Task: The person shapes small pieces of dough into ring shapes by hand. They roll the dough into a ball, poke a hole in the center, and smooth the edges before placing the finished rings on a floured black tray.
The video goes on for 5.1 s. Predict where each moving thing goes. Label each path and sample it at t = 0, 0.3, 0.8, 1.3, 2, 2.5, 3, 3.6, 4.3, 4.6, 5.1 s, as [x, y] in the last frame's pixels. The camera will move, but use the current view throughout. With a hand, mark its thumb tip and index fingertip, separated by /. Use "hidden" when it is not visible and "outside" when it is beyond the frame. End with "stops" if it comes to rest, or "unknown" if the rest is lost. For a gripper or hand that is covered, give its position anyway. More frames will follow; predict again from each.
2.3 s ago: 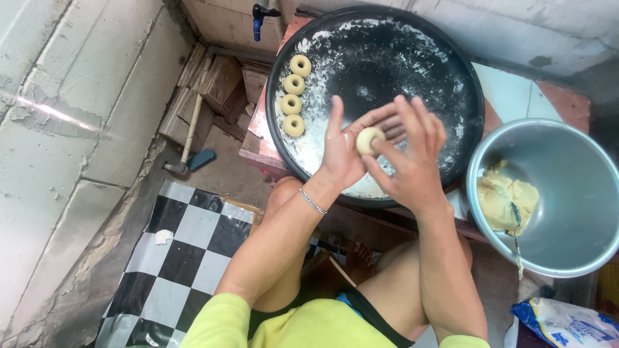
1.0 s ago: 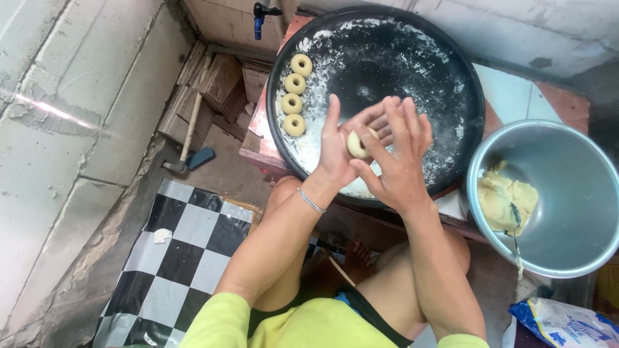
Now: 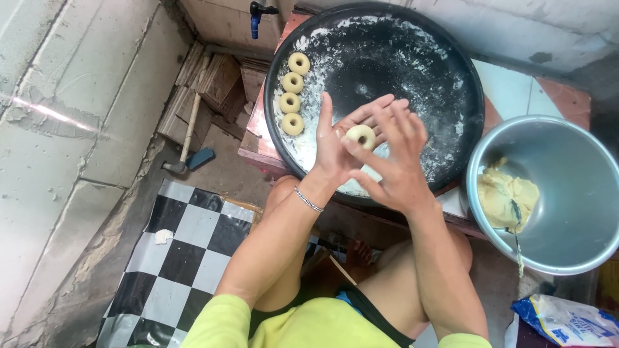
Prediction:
pale dough ring: [360, 138] [361, 141] [361, 145] [370, 155] [332, 127] [331, 129] [324, 128] [318, 126] [335, 133] [334, 133] [352, 145]
left hand: [319, 95]/[393, 97] [321, 97]/[392, 99] [319, 95]/[396, 99] [340, 101]/[406, 116] [286, 92]/[354, 76] [279, 91]/[354, 71] [268, 91]/[341, 69] [263, 91]/[335, 67] [285, 91]/[361, 78] [285, 91]/[360, 76] [313, 94]/[389, 92]
right hand: [346, 175]/[341, 146] [347, 176]/[343, 144] [367, 158]/[360, 126] [363, 158]/[362, 138] [336, 176]/[329, 142] [346, 165]/[349, 118] [318, 181]/[344, 134] [315, 185]/[324, 147] [346, 168]/[356, 126] [340, 172]/[357, 125] [378, 147]/[358, 126]

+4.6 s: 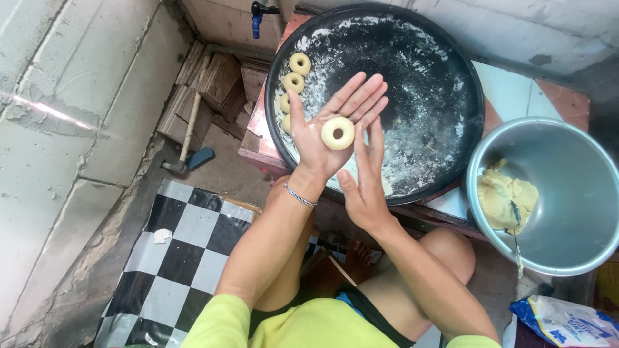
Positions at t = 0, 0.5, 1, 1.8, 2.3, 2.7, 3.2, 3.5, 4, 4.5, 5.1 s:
pale dough ring: [338, 133] [355, 145] [351, 143] [338, 132] [357, 142] [363, 144] [360, 146] [361, 146] [361, 146] [363, 144] [361, 149]
left hand: [288, 91]/[363, 77] [316, 94]/[392, 92] [311, 92]/[386, 89] [287, 94]/[359, 77] [302, 101]/[386, 87] [322, 94]/[394, 94] [322, 93]/[396, 95] [308, 99]/[394, 88] [311, 98]/[391, 87] [325, 96]/[393, 101] [318, 96]/[399, 94]
right hand: [343, 172]/[361, 125] [381, 147]/[361, 127] [381, 148]/[358, 119] [346, 165]/[354, 118] [345, 157]/[359, 143] [352, 161]/[362, 148] [354, 162]/[361, 153] [349, 162]/[361, 148] [347, 157]/[359, 145] [351, 159]/[362, 146] [349, 167]/[361, 152]

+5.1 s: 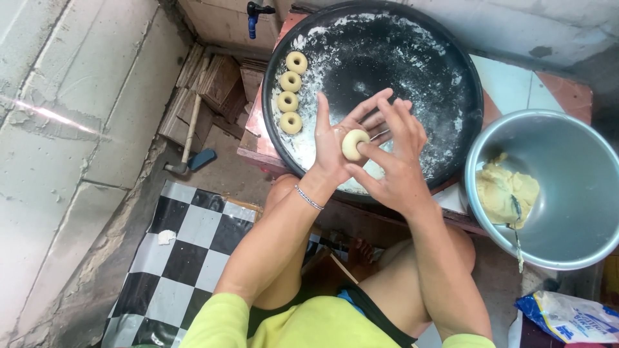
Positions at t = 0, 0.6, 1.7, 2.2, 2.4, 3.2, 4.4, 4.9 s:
left hand: [311, 93]/[392, 89] [319, 93]/[396, 94] [328, 99]/[401, 102] [323, 97]/[398, 101] [321, 95]/[399, 96] [325, 95]/[397, 100] [320, 94]/[396, 95] [320, 95]/[399, 95]
right hand: [344, 164]/[355, 148] [348, 158]/[359, 150] [351, 160]/[369, 148] [350, 163]/[363, 152] [352, 156]/[367, 148] [354, 157]/[366, 151] [350, 161]/[363, 150] [345, 160]/[357, 151]

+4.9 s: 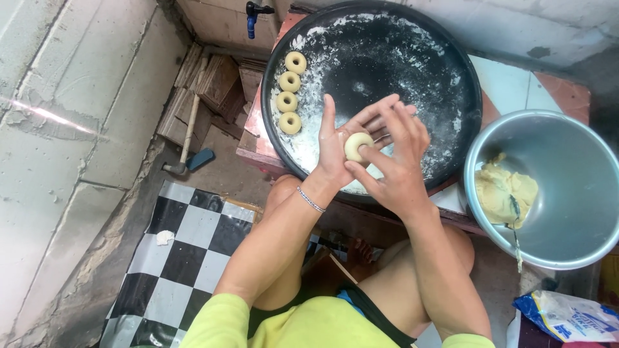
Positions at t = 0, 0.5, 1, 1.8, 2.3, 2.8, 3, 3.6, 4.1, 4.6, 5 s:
pale dough ring: [359, 147] [364, 144] [365, 142] [365, 145] [360, 144] [357, 140] [346, 134] [346, 134] [347, 134] [357, 141] [357, 143]
left hand: [320, 95]/[399, 95] [323, 96]/[396, 98] [327, 93]/[398, 98] [335, 98]/[398, 106] [331, 93]/[396, 98] [326, 93]/[387, 93] [310, 89]/[373, 83] [304, 90]/[372, 83] [306, 90]/[375, 84] [321, 96]/[388, 95] [322, 96]/[389, 97]
right hand: [345, 160]/[357, 152] [352, 154]/[366, 147] [356, 156]/[369, 148] [347, 161]/[365, 149] [344, 164]/[362, 150] [358, 155]/[368, 142] [345, 162]/[354, 130] [339, 174]/[339, 138] [346, 171]/[342, 136] [360, 152]/[362, 120] [347, 162]/[355, 122]

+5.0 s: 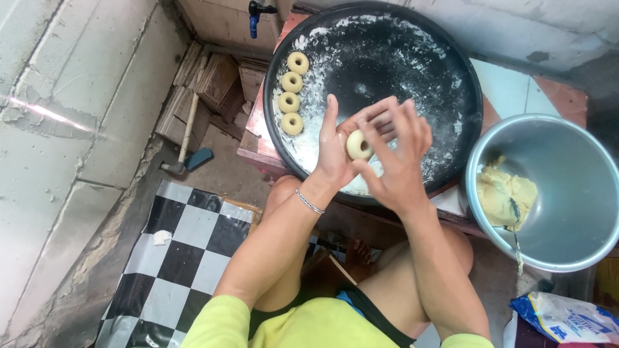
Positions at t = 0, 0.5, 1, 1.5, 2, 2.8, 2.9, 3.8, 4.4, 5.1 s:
pale dough ring: [360, 145] [345, 135] [344, 133] [356, 138] [363, 142] [356, 145] [355, 142] [359, 144] [351, 139] [395, 97]
left hand: [326, 98]/[393, 100] [300, 92]/[374, 81] [297, 90]/[371, 82] [310, 95]/[387, 90] [321, 96]/[398, 95] [321, 98]/[390, 103] [320, 99]/[387, 97] [318, 100]/[391, 99] [301, 99]/[376, 89] [377, 149]/[381, 151]
right hand: [350, 164]/[358, 124] [346, 166]/[351, 123] [345, 172]/[346, 132] [341, 180]/[340, 141] [344, 178]/[344, 138] [352, 166]/[359, 122] [340, 175]/[344, 132] [340, 176]/[340, 133] [342, 162]/[348, 132] [396, 92]/[393, 89]

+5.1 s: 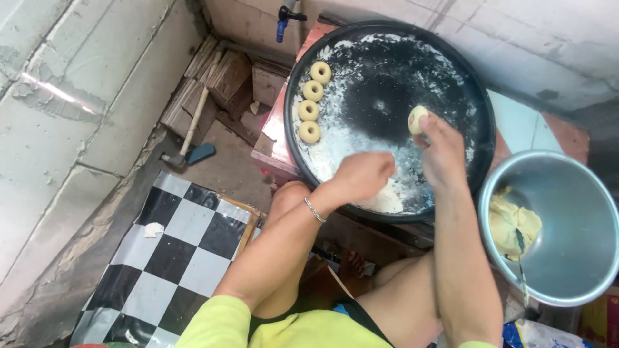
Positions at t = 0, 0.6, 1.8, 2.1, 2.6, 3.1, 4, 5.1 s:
pale dough ring: [418, 120] [344, 55] [336, 65] stops
metal spoon: [521, 265] [521, 265] [521, 265] [521, 265] [548, 266] [528, 263] [527, 273] [523, 262]
left hand: [394, 168]/[396, 171] [382, 193]/[371, 186] [378, 187]/[376, 176] [388, 193]/[381, 178] [501, 237]/[511, 216] [483, 228]/[495, 199] [491, 213]/[483, 213] [490, 225]/[483, 221]
right hand: [420, 116]/[417, 113] [337, 56]/[343, 62] [371, 68]/[369, 60] [512, 172]/[510, 163] [545, 268]/[551, 270] [518, 262]/[526, 263] [526, 260]/[519, 261] [505, 237]/[503, 249]

